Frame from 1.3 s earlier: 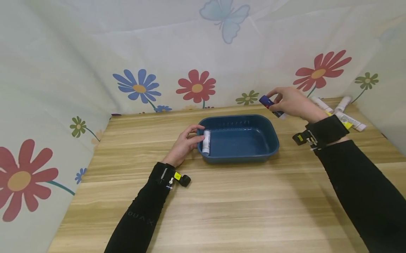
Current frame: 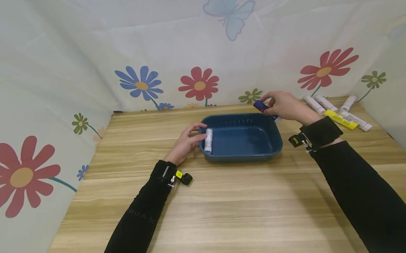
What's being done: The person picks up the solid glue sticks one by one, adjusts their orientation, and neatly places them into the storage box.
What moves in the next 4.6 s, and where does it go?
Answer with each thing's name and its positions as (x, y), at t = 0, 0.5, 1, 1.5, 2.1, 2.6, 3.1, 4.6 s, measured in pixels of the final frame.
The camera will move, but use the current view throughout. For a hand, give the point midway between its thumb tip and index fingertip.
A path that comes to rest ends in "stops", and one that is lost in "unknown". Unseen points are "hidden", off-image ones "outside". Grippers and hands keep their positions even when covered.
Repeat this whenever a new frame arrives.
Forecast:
dark blue glue stick with white base: (266, 111) (264, 112) (259, 115) (250, 118) (244, 122) (241, 123) (236, 128) (226, 138)
right hand: (263, 108) (261, 109) (255, 111) (246, 115) (241, 119) (236, 119) (231, 125) (219, 131)

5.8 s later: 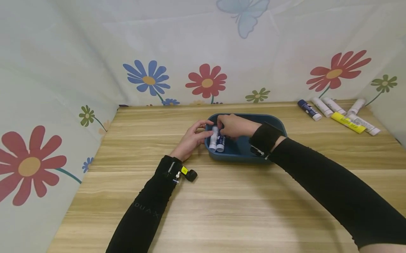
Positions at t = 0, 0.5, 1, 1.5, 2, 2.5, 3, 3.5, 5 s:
right hand: (222, 131) (222, 130) (221, 127) (221, 127) (223, 124) (229, 116) (239, 103) (264, 90) (305, 95)

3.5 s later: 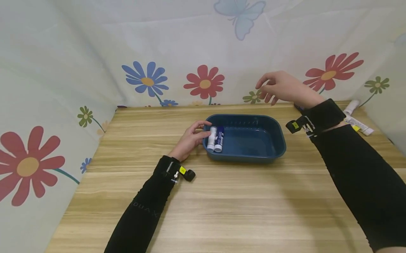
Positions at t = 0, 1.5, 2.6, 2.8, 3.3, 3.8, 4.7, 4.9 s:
right hand: (261, 90) (301, 96) (309, 100) (308, 100) (303, 103) (299, 106) (297, 110) (297, 110)

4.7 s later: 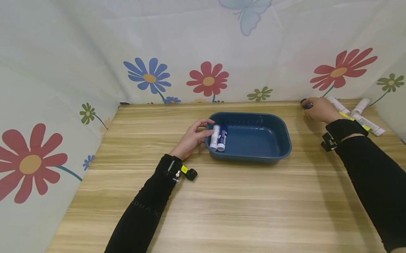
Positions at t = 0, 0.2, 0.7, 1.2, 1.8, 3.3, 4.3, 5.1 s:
dark blue glue stick with white base: (310, 108) (310, 108) (310, 108) (310, 108) (308, 107) (294, 98) (276, 95) (259, 103)
right hand: (304, 108) (304, 109) (306, 110) (307, 110) (302, 105) (291, 96) (275, 95) (257, 103)

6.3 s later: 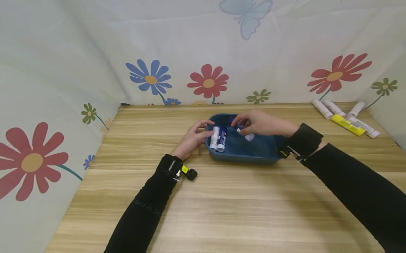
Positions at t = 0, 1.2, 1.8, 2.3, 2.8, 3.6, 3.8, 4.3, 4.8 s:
dark blue glue stick with white base: (244, 131) (242, 134) (236, 142) (229, 141) stops
right hand: (238, 129) (235, 135) (234, 138) (234, 140) (234, 139) (234, 140) (235, 140) (236, 138) (246, 125)

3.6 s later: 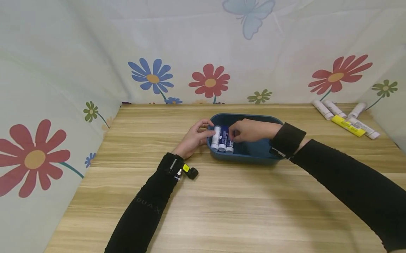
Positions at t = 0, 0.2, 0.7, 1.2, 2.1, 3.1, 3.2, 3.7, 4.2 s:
right hand: (235, 140) (236, 139) (237, 137) (247, 124) (277, 104) (321, 96) (326, 95) (339, 100) (352, 99)

